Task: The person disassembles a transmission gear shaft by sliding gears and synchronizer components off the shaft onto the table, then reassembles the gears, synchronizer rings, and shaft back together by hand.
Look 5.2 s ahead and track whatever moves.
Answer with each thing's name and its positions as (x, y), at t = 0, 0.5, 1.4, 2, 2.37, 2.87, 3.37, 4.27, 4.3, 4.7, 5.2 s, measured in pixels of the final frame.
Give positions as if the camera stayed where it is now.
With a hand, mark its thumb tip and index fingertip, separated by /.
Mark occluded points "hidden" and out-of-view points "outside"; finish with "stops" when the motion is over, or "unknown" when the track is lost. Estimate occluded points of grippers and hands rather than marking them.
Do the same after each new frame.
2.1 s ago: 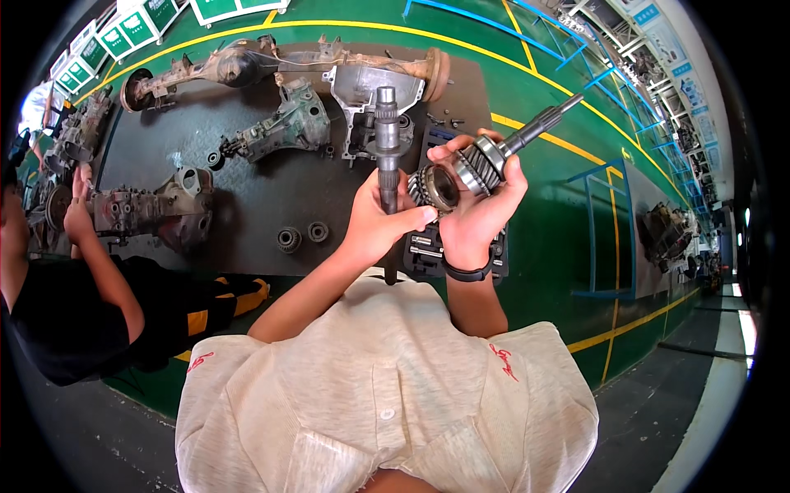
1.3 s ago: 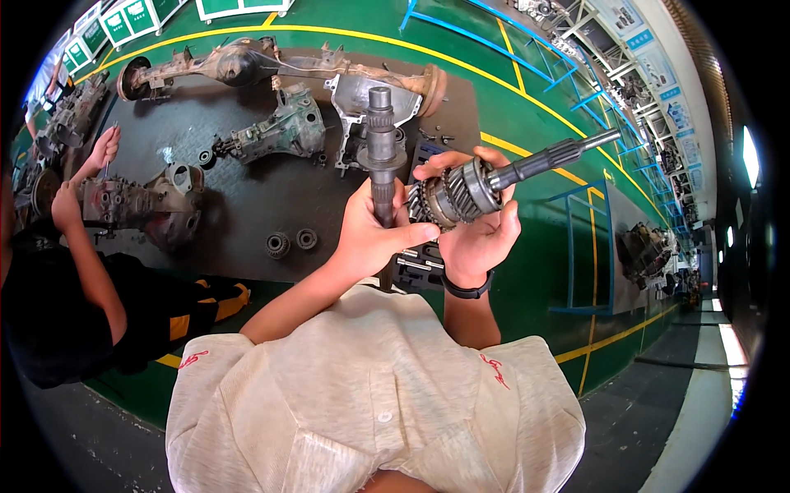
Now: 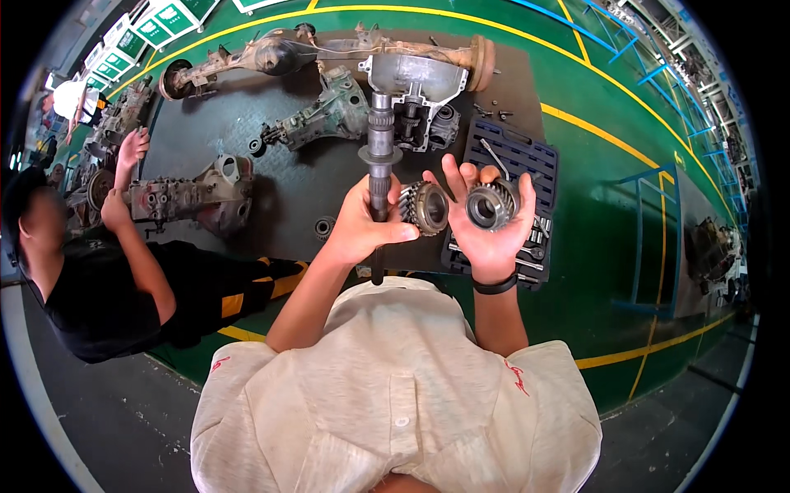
long splined main shaft: (379, 182) (394, 191) (393, 194) (351, 195) (357, 203) (372, 197) (388, 199) (371, 177) (372, 174) (363, 163) (374, 166)
input shaft with gear and bearing: (491, 205) (476, 213) (460, 217) (453, 214) (459, 205) (438, 195) (447, 196) (477, 198) (479, 198) (464, 216) (471, 209)
small helical gear: (420, 208) (428, 205) (425, 204) (394, 195) (392, 210) (384, 218) (396, 217) (393, 181) (395, 179) (391, 170) (409, 174)
brass synchronizer ring: (432, 208) (440, 203) hidden hidden hidden hidden hidden (403, 186) (405, 185) (411, 174) (427, 178)
left hand: (418, 232)/(390, 201) (424, 231)/(404, 193) (443, 225)/(403, 197) (406, 218)/(372, 186) (404, 235)/(375, 193) (400, 235)/(372, 204) (408, 234)/(381, 206) (375, 192)/(396, 172) (374, 188)/(400, 169) (385, 185)/(367, 168) (409, 199)/(380, 173)
right hand: (526, 179)/(494, 183) (489, 180)/(446, 169) (465, 180)/(451, 177) (464, 182)/(432, 170) (473, 177)/(432, 160) (428, 168)/(397, 181) (443, 174)/(420, 186) (495, 178)/(456, 168) (493, 177)/(459, 167) (419, 207)/(438, 158) (422, 207)/(443, 158)

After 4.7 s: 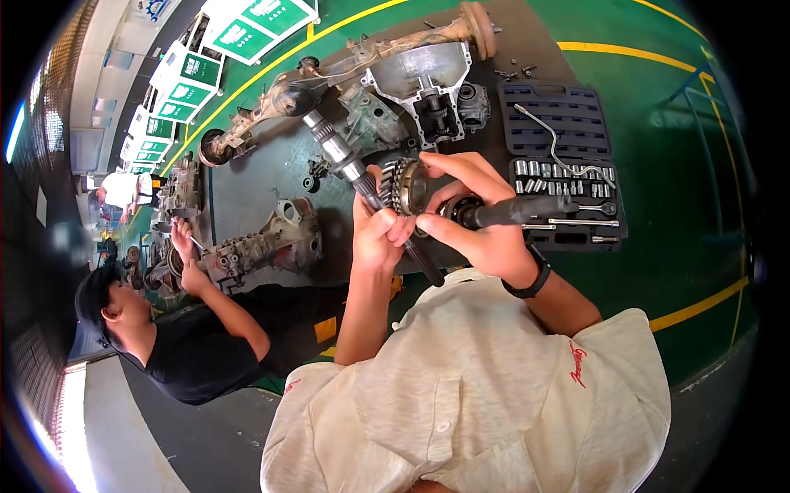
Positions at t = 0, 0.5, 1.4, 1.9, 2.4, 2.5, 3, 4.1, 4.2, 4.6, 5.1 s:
long splined main shaft: (368, 191) (376, 192) (376, 192) (396, 193) (397, 196) (396, 197) (370, 201) (387, 203) (386, 206) (366, 203) (396, 208)
input shaft with gear and bearing: (475, 214) (483, 203) (500, 200) (489, 161) (494, 170) (494, 169) (496, 175) (482, 196) (483, 197) (495, 188) (499, 175)
small helical gear: (397, 187) (414, 187) (413, 184) (440, 177) (440, 181) (438, 181) (415, 180) (429, 186) (428, 189) (404, 185) (436, 187)
brass synchronizer ring: (412, 187) (430, 185) (480, 163) (481, 122) (485, 129) (485, 129) (481, 136) (443, 181) (443, 183) (416, 181) (448, 184)
left hand: (390, 208)/(380, 192) (416, 214)/(390, 194) (399, 203)/(409, 169) (456, 201)/(417, 201) (462, 201)/(420, 203) (462, 201)/(419, 203) (433, 204)/(393, 207) (448, 218)/(421, 172) (449, 219)/(423, 175) (416, 205)/(386, 209) (451, 210)/(415, 218)
right hand: (426, 220)/(427, 165) (434, 217)/(435, 162) (517, 160)/(465, 148) (524, 120)/(468, 113) (530, 132)/(468, 113) (530, 131)/(468, 112) (515, 138)/(471, 125) (443, 203)/(433, 160) (444, 202)/(435, 162) (502, 135)/(457, 146) (528, 129)/(467, 128)

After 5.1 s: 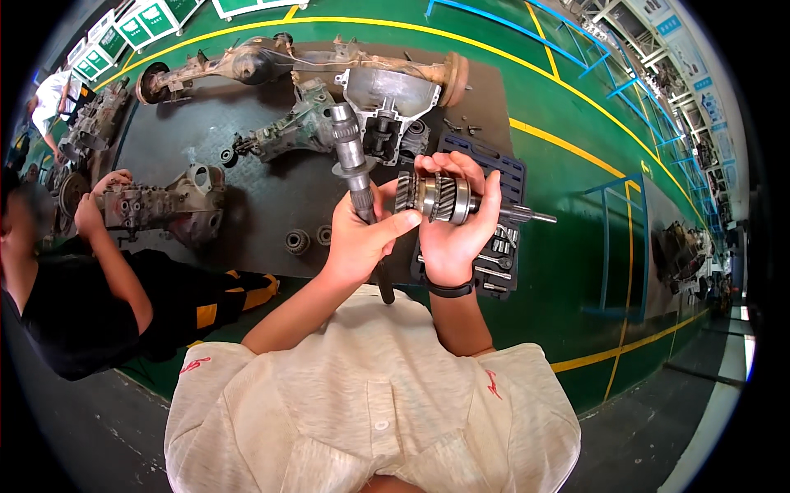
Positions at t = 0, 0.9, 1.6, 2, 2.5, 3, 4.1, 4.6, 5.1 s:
long splined main shaft: (362, 200) (356, 189) (356, 224) (357, 238) (356, 242) (356, 240) (383, 251) (396, 253) (414, 256)
input shaft with gear and bearing: (464, 202) (451, 200) (413, 251) (414, 264) (418, 264) (418, 267) (411, 256) (417, 255) (439, 260)
small helical gear: (407, 194) (398, 188) (367, 227) (357, 233) (354, 231) stops
left hand: (415, 218)/(375, 215) (401, 208)/(370, 203) (376, 232)/(362, 227) (367, 242)/(357, 241) (360, 241)/(355, 238) (359, 240)/(354, 238) (390, 255)/(381, 249) (375, 262)/(375, 245) (334, 246)/(327, 225)
right hand: (501, 176)/(456, 156) (468, 169)/(443, 178) (401, 225)/(389, 231) (398, 248)/(391, 258) (403, 250)/(397, 259) (403, 253)/(397, 262) (398, 246)/(389, 231) (410, 233)/(400, 237) (441, 236)/(429, 238)

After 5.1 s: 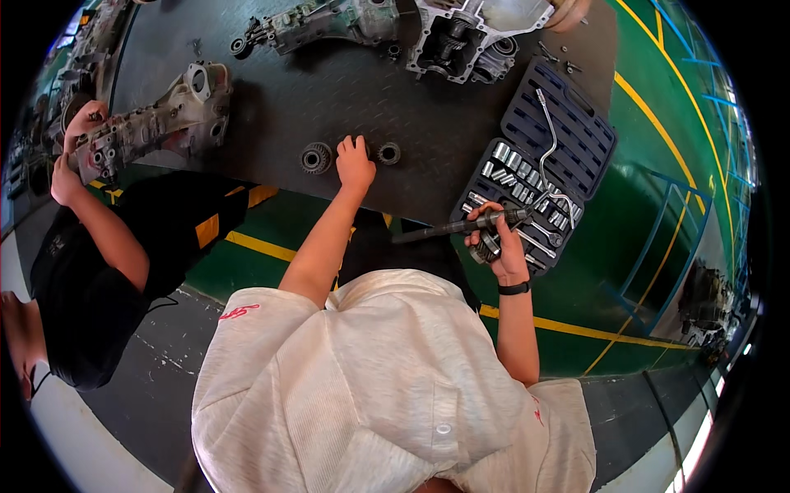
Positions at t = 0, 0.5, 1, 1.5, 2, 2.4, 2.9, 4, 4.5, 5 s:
long splined main shaft: (459, 227) (463, 227) (466, 231) (474, 231) (459, 224) (414, 196) (383, 197) (387, 188) (382, 184) (383, 183)
input shaft with gear and bearing: (488, 243) (489, 244) (488, 249) (492, 249) (484, 240) (455, 219) (461, 219) (474, 228) stops
left hand: (366, 162)/(360, 135) (367, 161)/(354, 138) (367, 158)/(358, 132) (368, 157)/(361, 132) (447, 190)/(449, 191) (409, 186)/(416, 204) (401, 198)/(392, 193) (393, 193)/(389, 183) (395, 191)/(385, 179) (388, 180)/(377, 171)
right hand: (500, 215)/(485, 208) (501, 216)/(486, 207) (500, 222)/(486, 212) (506, 220)/(490, 212) (496, 202)/(476, 201) (454, 180)/(439, 192) (459, 189)/(458, 200) (477, 198)/(474, 213) stops

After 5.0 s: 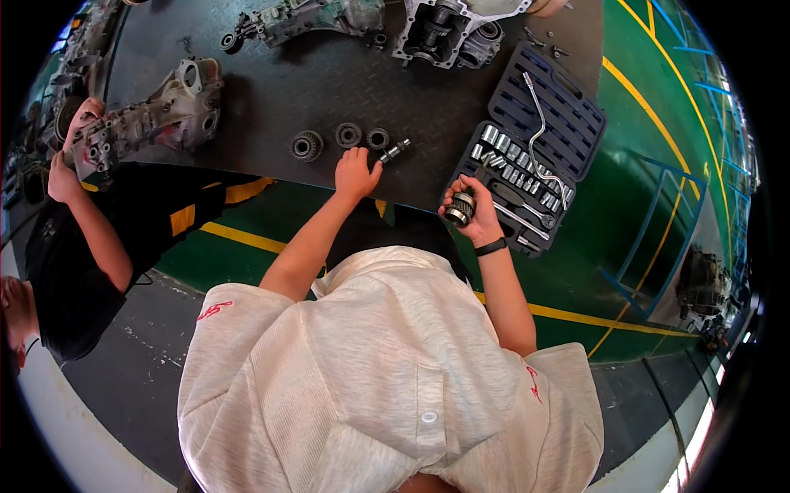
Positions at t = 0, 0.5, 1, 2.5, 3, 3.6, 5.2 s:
input shaft with gear and bearing: (462, 207) (463, 210) (469, 211) (487, 191) (431, 185) (429, 207) (426, 322)
dark round synchronizer hub: (348, 134) (350, 133) (349, 135) (365, 184) (375, 188) (352, 218) (329, 326)
left hand: (378, 167)/(367, 158) (358, 146)/(350, 121) (359, 148)/(347, 122) (344, 161)/(394, 147) (342, 151)/(397, 96) (265, 238)/(350, 84) (165, 319)/(373, 236)
right hand: (464, 176)/(463, 190) (467, 179)/(464, 192) (477, 181)/(473, 194) (513, 150)/(496, 175) (504, 142)/(455, 170) (437, 176)/(393, 119) (333, 340)/(418, 236)

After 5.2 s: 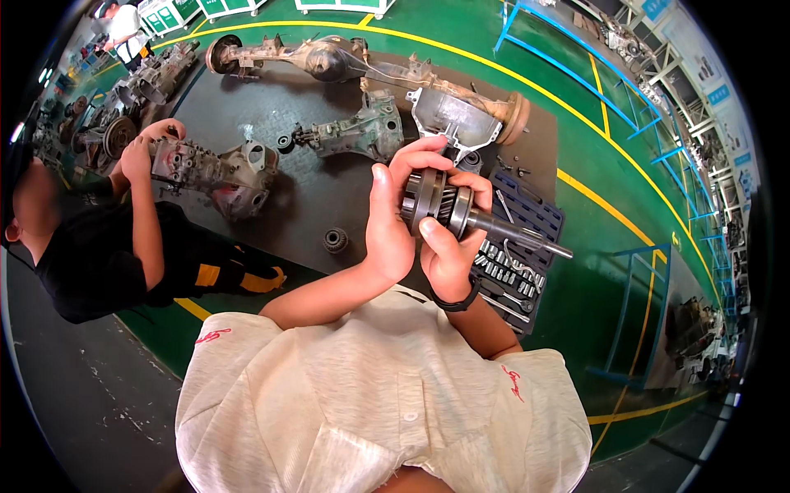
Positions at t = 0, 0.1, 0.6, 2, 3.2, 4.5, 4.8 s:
input shaft with gear and bearing: (463, 213) (465, 213) (467, 225) (470, 249) (502, 266) (474, 269) hidden
small helical gear: hidden hidden hidden hidden (392, 243) (453, 260) (431, 240)
dark round synchronizer hub: (428, 201) (429, 203) (427, 208) (459, 256) (500, 269) (465, 269) (467, 271)
left hand: (367, 170)/(446, 168) (371, 176)/(448, 169) (402, 230)/(450, 155) (414, 199)/(419, 202) (383, 256)/(391, 236) (451, 278)/(453, 246) (433, 255)/(429, 232)
right hand: (422, 225)/(456, 181) (426, 226)/(459, 181) (419, 246)/(452, 185) (487, 254)/(465, 234) (527, 264)/(498, 249) (482, 264)/(466, 253) (486, 265)/(469, 256)

